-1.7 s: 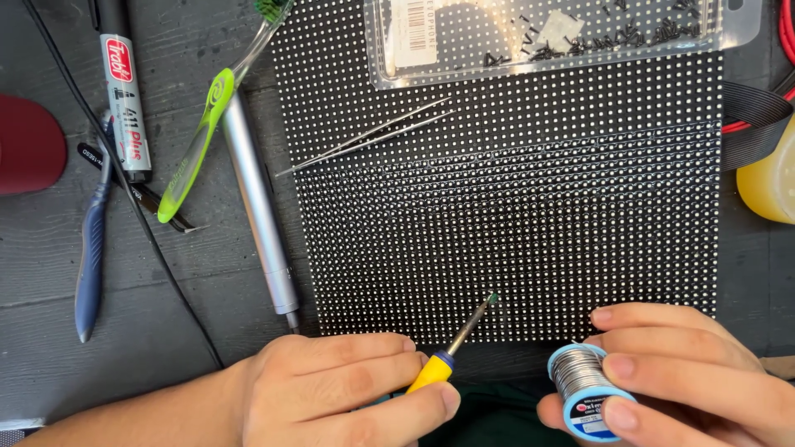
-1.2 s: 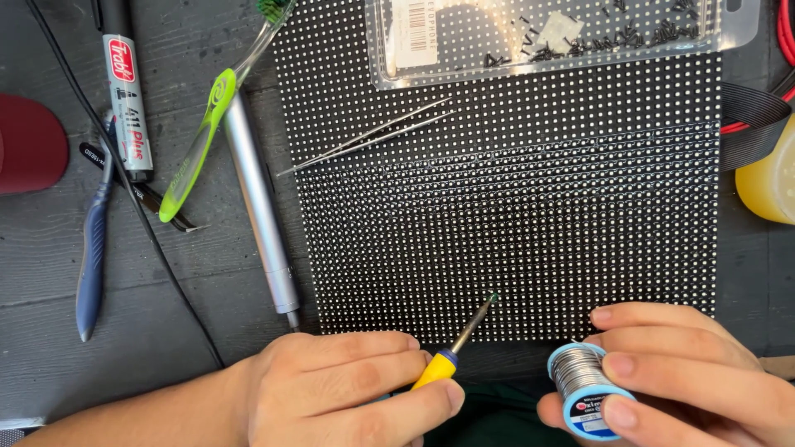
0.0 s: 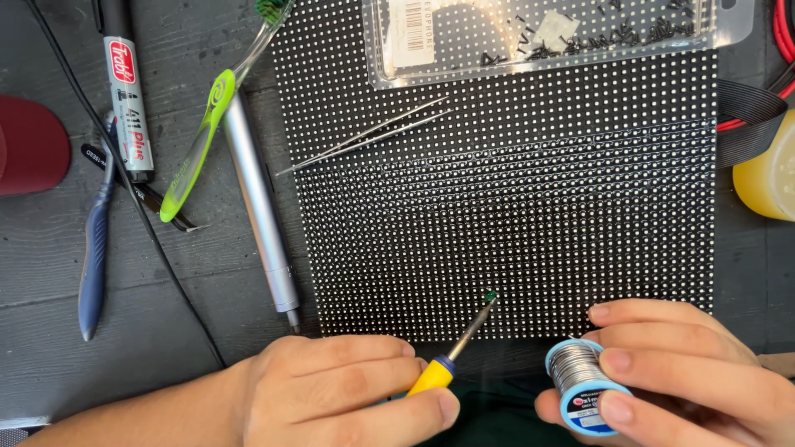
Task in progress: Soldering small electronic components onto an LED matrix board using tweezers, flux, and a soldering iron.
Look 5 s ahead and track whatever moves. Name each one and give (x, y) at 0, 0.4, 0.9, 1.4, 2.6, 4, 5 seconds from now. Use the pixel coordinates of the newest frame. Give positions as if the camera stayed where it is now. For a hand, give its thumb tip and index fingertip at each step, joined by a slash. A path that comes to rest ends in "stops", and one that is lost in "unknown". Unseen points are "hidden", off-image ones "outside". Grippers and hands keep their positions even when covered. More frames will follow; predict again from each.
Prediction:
yellow and blue soldering iron: (432, 377) (431, 373) outside outside (574, 381) (600, 395) (544, 379)
blue spool of solder wire: (585, 386) (585, 371) outside outside stops
silver tweezers: (369, 134) (369, 134) (369, 134) (369, 134) (361, 240) (400, 301) (408, 302)
left hand: (408, 417)/(436, 400) outside/(414, 412) outside unknown
right hand: (546, 405)/(606, 394) (591, 423)/(654, 400) outside outside (540, 442)/outside (592, 440)/(584, 443) (537, 409)/(545, 428)

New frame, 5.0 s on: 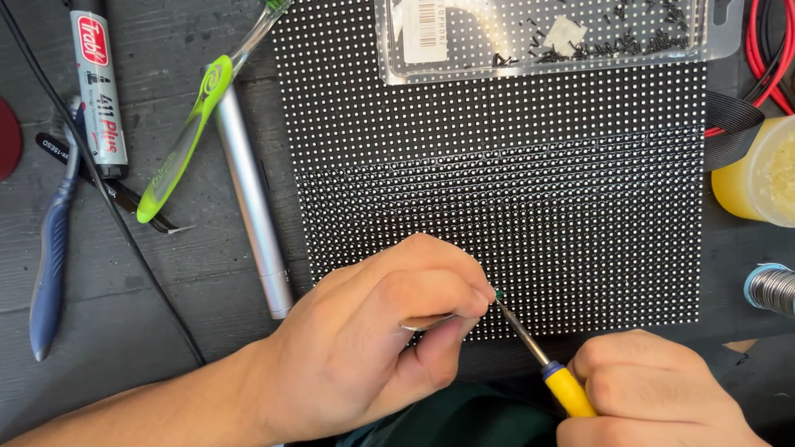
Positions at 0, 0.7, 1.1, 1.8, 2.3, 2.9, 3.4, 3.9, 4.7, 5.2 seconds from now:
yellow and blue soldering iron: (570, 392) (556, 396) (545, 398) (539, 402) (528, 405) stops
silver tweezers: (435, 320) (423, 329) (420, 330) (419, 333) (417, 338) (415, 339) (416, 337) (415, 335) stops
left hand: (466, 319)/(475, 303) (457, 317)/(468, 312) (455, 315)/(468, 315) (451, 313)/(465, 315) (443, 313)/(459, 319) stops
right hand: (573, 424)/(570, 440) (554, 429)/(553, 445) (548, 431)/(539, 442) (538, 439)/(535, 445) (507, 403)/(528, 446) (501, 413)/(515, 445) (502, 404)/(521, 444) (507, 412)/(520, 446) (514, 430)/outside (512, 431)/outside

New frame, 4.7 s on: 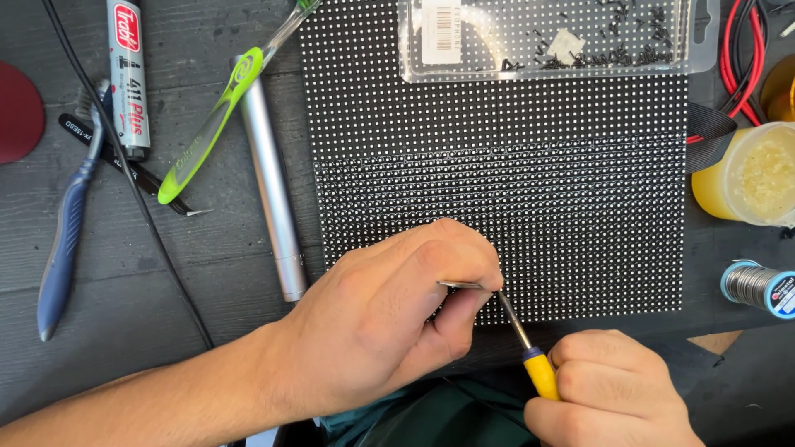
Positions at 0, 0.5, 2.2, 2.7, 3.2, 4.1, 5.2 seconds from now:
yellow and blue soldering iron: (543, 376) (542, 376) outside hidden outside outside (647, 356)
blue spool of solder wire: (760, 287) (760, 287) (760, 287) (760, 287) (760, 287) (535, 186) (473, 285)
silver tweezers: (465, 284) (463, 284) (362, 132) (409, 122) (416, 136) stops
left hand: (466, 280)/(488, 279) (466, 280)/(488, 279) (436, 209)/(457, 185) (451, 158)/(479, 136) outside (596, 204)/(574, 174) (538, 292)/(540, 292)

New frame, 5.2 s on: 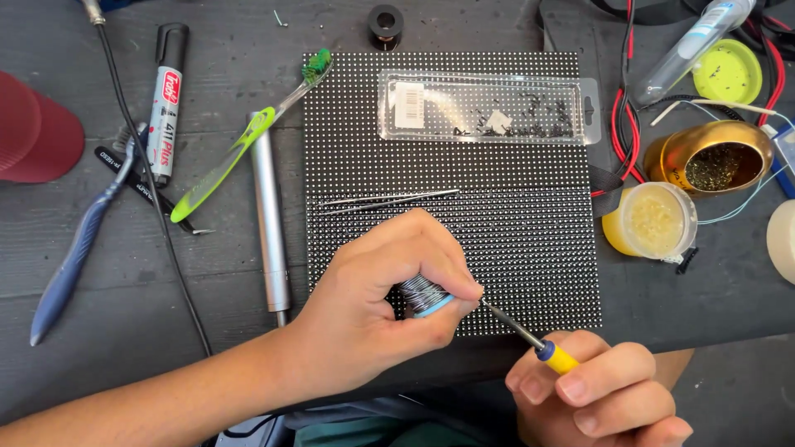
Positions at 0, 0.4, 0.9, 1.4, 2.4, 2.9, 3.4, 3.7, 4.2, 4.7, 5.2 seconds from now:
yellow and blue soldering iron: (563, 361) (559, 360) (559, 360) (559, 359) (546, 377) (557, 380) (569, 384) (542, 385) (509, 385) (519, 374) (516, 360)
blue spool of solder wire: (426, 294) (426, 296) (427, 294) (426, 293) (424, 257) (413, 249) (405, 242) stops
silver tweezers: (389, 200) (389, 200) (389, 200) (389, 200) (389, 200) (389, 200) (389, 200) (416, 199) (412, 201) (420, 310) (415, 329)
left hand: (473, 299)/(470, 294) (475, 300)/(469, 296) (471, 299)/(470, 296) (471, 299)/(469, 296) (446, 271)/(438, 245) (352, 182)/(368, 158) (384, 242)/(420, 202) (383, 240)/(418, 212) (367, 222)/(404, 183) (445, 311)/(447, 301) (446, 307)/(444, 303)
right hand: (683, 431)/(588, 428) (679, 427)/(584, 428) (678, 427)/(585, 428) (677, 426)/(584, 426) (523, 395)/(564, 436) unknown

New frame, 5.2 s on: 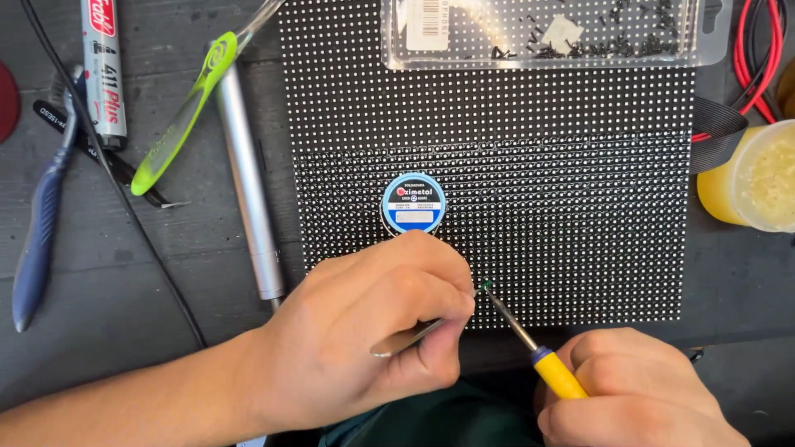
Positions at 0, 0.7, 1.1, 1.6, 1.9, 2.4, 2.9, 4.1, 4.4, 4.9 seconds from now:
yellow and blue soldering iron: (560, 377) (553, 374) (543, 378) (538, 384) (537, 384) (537, 386) (536, 383) (533, 386) (533, 387) (546, 396)
silver tweezers: (420, 333) (432, 345) (430, 345) (430, 344) (430, 343) (428, 341) (428, 338) stops
left hand: (461, 315)/(458, 312) (459, 311)/(459, 311) (456, 316)/(455, 317) (453, 317)/(454, 320) (452, 316)/(453, 318) (453, 317)/(452, 324) stops
right hand: (567, 425)/(543, 429) (540, 410)/(537, 423) (543, 422)/(530, 429) (533, 418)/(527, 435) (535, 418)/(528, 436) (527, 421)/(522, 432) (523, 416)/(524, 428) (520, 422)/(519, 426) (522, 425)/(516, 426) (527, 434)/(532, 435)

